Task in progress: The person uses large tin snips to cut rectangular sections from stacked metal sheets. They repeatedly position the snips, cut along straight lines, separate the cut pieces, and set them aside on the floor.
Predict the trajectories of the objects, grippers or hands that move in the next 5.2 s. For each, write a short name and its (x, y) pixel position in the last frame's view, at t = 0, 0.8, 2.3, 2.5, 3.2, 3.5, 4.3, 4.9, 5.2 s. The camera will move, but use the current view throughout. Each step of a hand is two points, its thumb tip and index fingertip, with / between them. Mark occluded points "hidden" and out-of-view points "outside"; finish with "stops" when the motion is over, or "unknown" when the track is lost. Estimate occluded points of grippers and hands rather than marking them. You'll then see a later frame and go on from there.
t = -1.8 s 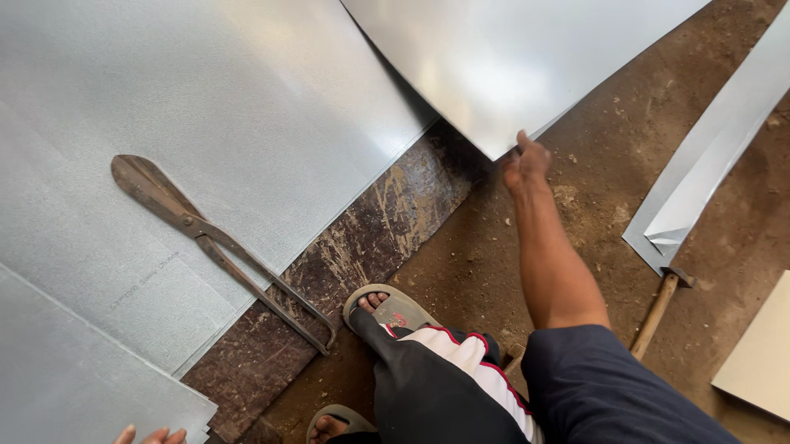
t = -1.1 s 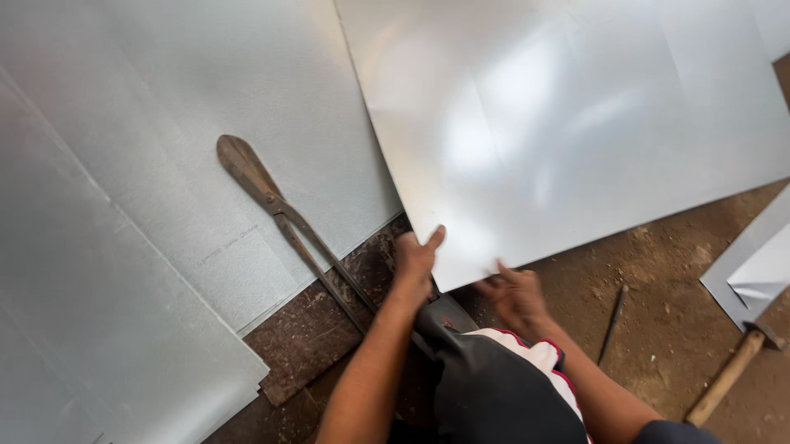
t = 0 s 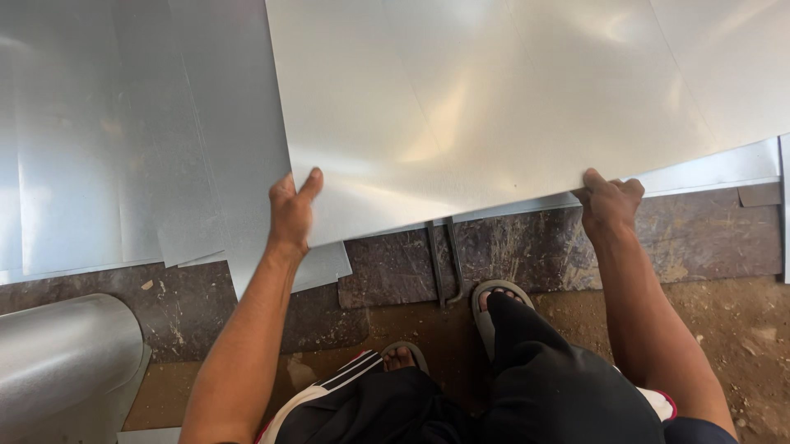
large tin snips: (441, 241) (441, 241) (536, 282) (516, 264) (504, 257) (505, 256) (505, 244) (503, 226) (492, 208)
large galvanized metal sheet: (518, 92) (368, 61) (462, 118) (459, 125) (455, 134) (457, 132) (460, 106) (459, 104) (457, 95)
left hand: (319, 176)/(309, 195) (317, 186)/(308, 192) (435, 194)/(450, 194) (439, 202)/(453, 200) (444, 205)/(451, 206) (446, 205)/(454, 208) (443, 205)/(453, 207) (441, 203)/(450, 204) (439, 199)/(447, 201)
right hand: (589, 173)/(603, 180) (472, 200)/(488, 198) (587, 395)/(584, 380) (585, 366)/(573, 367) (550, 369)/(560, 369) (551, 367)/(561, 369) (547, 339)/(555, 340) (538, 318)/(549, 344) (517, 290)/(537, 315)

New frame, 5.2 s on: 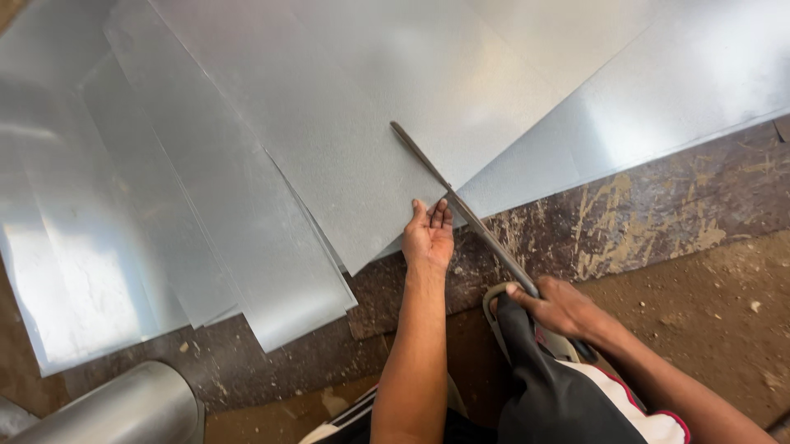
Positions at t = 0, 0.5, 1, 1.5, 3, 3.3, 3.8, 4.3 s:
large tin snips: (464, 210) (455, 199) (444, 189) (424, 174) (486, 213) (482, 213) (466, 212) (446, 196)
large galvanized metal sheet: (413, 86) (411, 78) (414, 70) (427, 55) (478, 73) (479, 97) (473, 108) (477, 93)
rectangular metal strip: hidden hidden hidden hidden (352, 216) (349, 225) (347, 216) (339, 203)
left hand: (417, 203)/(429, 201) (413, 201)/(424, 201) (407, 200)/(418, 199) (398, 198)/(411, 197) (441, 294)/(449, 268) (435, 298)/(443, 275) (418, 313)/(423, 282) (408, 314)/(414, 283)
right hand: (512, 289)/(541, 311) (495, 271)/(522, 296) (482, 258)/(507, 281) (457, 239)/(477, 253) (546, 303)/(573, 316) (550, 318)/(576, 334) (524, 296)/(554, 315) (501, 274)/(527, 296)

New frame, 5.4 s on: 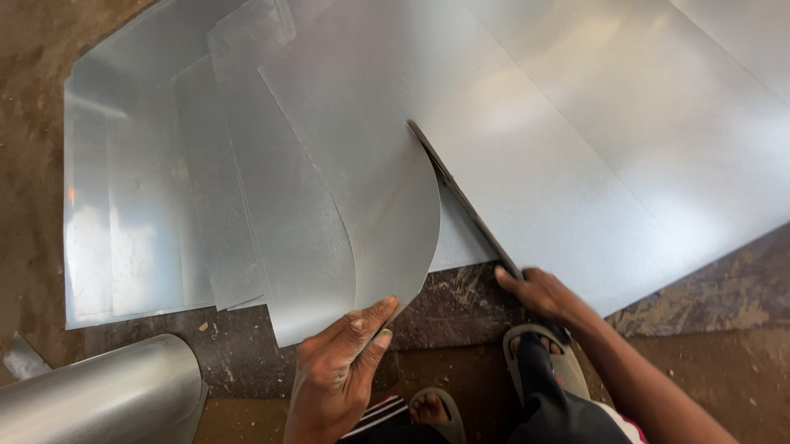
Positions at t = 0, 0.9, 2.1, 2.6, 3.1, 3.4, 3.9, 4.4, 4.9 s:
large tin snips: (464, 203) (454, 192) (494, 226) (532, 267) (532, 270) (507, 251) (503, 249) (489, 238) (470, 216)
rectangular metal strip: (383, 210) (375, 206) (385, 251) (372, 285) (367, 307) (367, 303) (348, 298) (352, 293) (354, 287)
left hand: (389, 336)/(395, 302) (370, 334)/(374, 302) (360, 301)/(302, 264) (417, 284)/(411, 246) (448, 268)/(444, 259) (454, 275)/(449, 280) (438, 272)/(429, 271) (428, 281)/(418, 275) (420, 286)/(411, 281)
right hand: (497, 273)/(517, 292) (484, 262)/(507, 284) (540, 298)/(562, 321) (626, 388)/(638, 385) (616, 378)/(646, 405) (588, 355)/(619, 390) (577, 346)/(602, 366) (559, 330)/(583, 358) (537, 303)/(563, 326)

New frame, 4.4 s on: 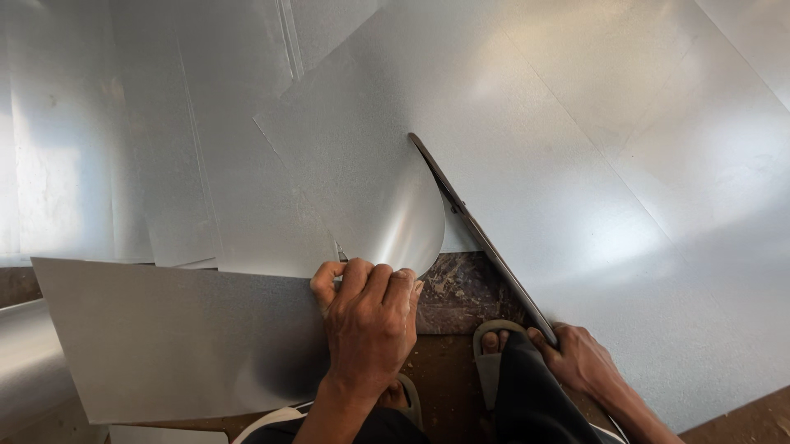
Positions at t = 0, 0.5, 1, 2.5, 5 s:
large tin snips: (473, 226) (457, 200) (441, 175) (417, 143) (438, 182)
rectangular metal strip: (327, 290) (321, 286) (314, 283) (336, 297) (245, 177)
left hand: (418, 283)/(408, 276) (411, 291)/(401, 284) (405, 298)/(391, 293) (334, 325)/(322, 327) (339, 204)/(311, 172)
right hand: (532, 331)/(548, 358) (515, 302)/(533, 324) (501, 275)/(515, 295) (463, 233)/(484, 258) unknown

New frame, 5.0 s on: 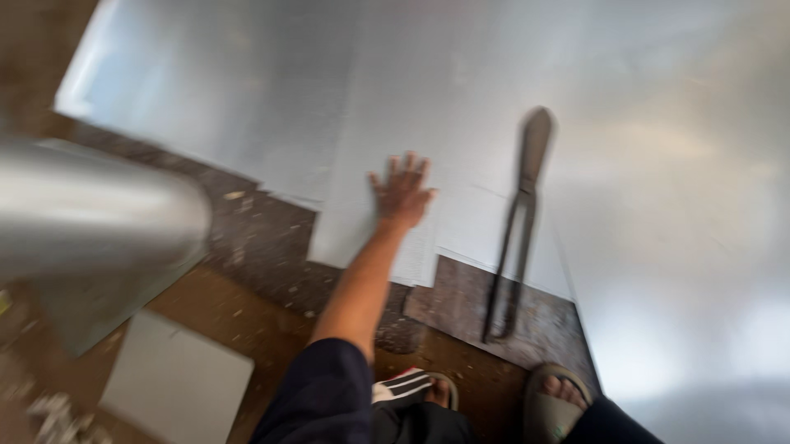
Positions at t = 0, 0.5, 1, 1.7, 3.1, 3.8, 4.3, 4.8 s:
large tin snips: (523, 210) (523, 210) (523, 210) (523, 210) (523, 210) (520, 268) (567, 279) (568, 343)
large galvanized metal sheet: (685, 222) (685, 222) (724, 289) (775, 362) (638, 144) (603, 163) (609, 165) (586, 163)
rectangular metal strip: (395, 130) (412, 139) stops
left hand: (436, 190)/(427, 154) (559, 223)/(548, 199) (596, 300)/(588, 294) (627, 358)/(608, 363) (490, 178)/(475, 166) (460, 239)/(459, 236) (527, 232)/(530, 231) (518, 230)/(524, 231)

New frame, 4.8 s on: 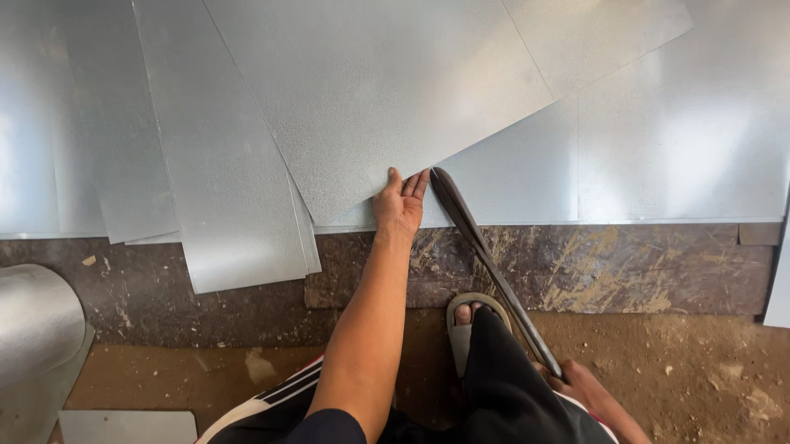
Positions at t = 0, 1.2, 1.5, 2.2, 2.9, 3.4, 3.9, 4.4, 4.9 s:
large tin snips: (486, 257) (459, 236) (457, 232) (439, 207) (422, 182) (405, 158) (389, 133) (378, 118) (377, 112)
large galvanized metal sheet: (426, 68) (420, 79) (413, 69) (419, 61) (429, 45) (435, 36) (431, 21) stops
left hand: (391, 169)/(404, 165) (385, 177)/(404, 176) (385, 176)/(400, 177) (379, 178)/(400, 177) (377, 176)/(392, 177) (371, 174)/(381, 175) (362, 166)/(376, 167) (359, 170)/(372, 171) (398, 191)/(392, 194)
right hand: (537, 370)/(547, 378) (507, 339)/(523, 363) (498, 330)/(505, 332) (478, 312)/(505, 337) (456, 279)/(475, 304) (435, 248)/(453, 273) (418, 214)/(434, 237) (406, 196)/(418, 218) (416, 209)/(424, 220)

